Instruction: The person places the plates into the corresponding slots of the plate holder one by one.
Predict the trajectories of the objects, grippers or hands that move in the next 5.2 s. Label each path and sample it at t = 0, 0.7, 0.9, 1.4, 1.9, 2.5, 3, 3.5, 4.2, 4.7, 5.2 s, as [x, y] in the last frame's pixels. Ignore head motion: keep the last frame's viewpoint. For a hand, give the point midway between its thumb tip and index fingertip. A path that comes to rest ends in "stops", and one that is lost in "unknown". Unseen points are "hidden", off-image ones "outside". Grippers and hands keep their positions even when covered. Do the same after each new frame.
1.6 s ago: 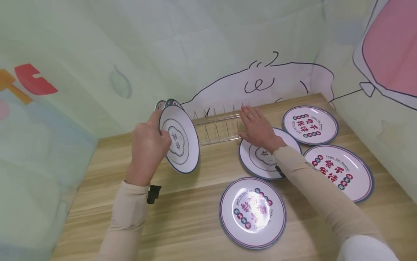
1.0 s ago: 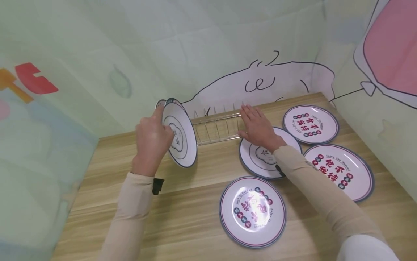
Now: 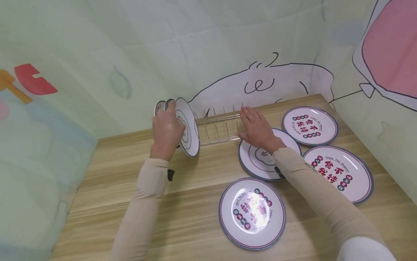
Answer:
white plate with black flower outline: [187, 127] [186, 122] [187, 121] [187, 119] stops
left hand: [167, 111] [167, 106] [166, 106] [167, 104] [167, 104] [169, 104] [181, 119] [205, 163] [226, 192] [225, 197] [220, 195]

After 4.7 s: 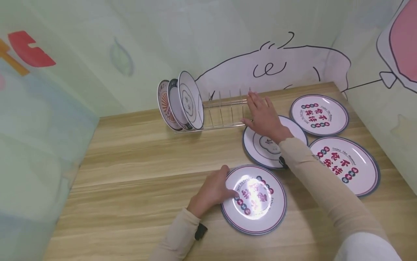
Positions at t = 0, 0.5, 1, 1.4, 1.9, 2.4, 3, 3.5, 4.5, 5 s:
white plate with red Chinese characters: [253, 199] [250, 199] [227, 180] [217, 151] [206, 141] [194, 131] [195, 120] [200, 113] [205, 105] [206, 102]
left hand: [226, 182] [221, 180] [200, 161] [189, 136] [179, 125] [169, 118] [171, 106] [180, 98] [189, 93] [191, 92]

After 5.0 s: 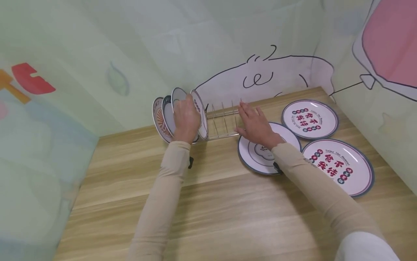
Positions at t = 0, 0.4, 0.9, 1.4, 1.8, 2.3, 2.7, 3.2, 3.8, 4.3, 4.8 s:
left hand: [184, 107] [184, 107] [181, 107] [177, 104] [177, 98] [168, 96] [173, 99] [173, 101] stops

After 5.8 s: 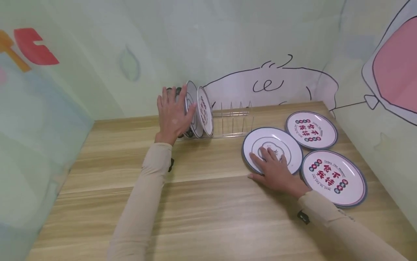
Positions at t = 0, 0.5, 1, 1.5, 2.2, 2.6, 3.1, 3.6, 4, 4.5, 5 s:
white plate with black flower outline: [272, 153] [271, 154] [268, 154] [267, 154] [269, 147] [254, 140] [235, 136] [229, 132] [226, 123] [224, 116] [220, 112]
right hand: [241, 163] [241, 162] [245, 162] [243, 161] [251, 149] [248, 142] [233, 132] [226, 124] [223, 112] [222, 106] [217, 103]

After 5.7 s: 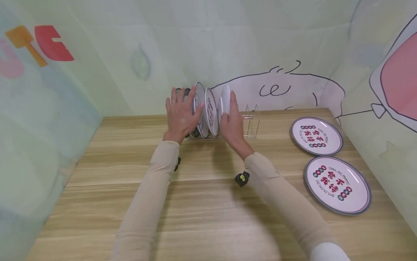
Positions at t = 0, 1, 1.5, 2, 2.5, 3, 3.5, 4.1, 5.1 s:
right hand: [221, 102] [212, 103] [211, 103] [211, 105] [210, 105] [222, 116] [242, 133] [266, 148] [296, 176]

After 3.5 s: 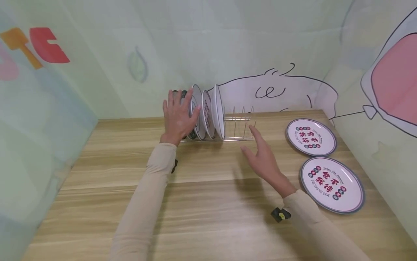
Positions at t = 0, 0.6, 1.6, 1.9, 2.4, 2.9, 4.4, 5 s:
white plate with red Chinese characters: [332, 185] [332, 185] [332, 185] [332, 185] [332, 185] [334, 184] [291, 163] [267, 156]
right hand: [238, 135] [262, 149] [292, 177] [292, 178] [291, 173] [297, 173] [282, 165] [258, 153]

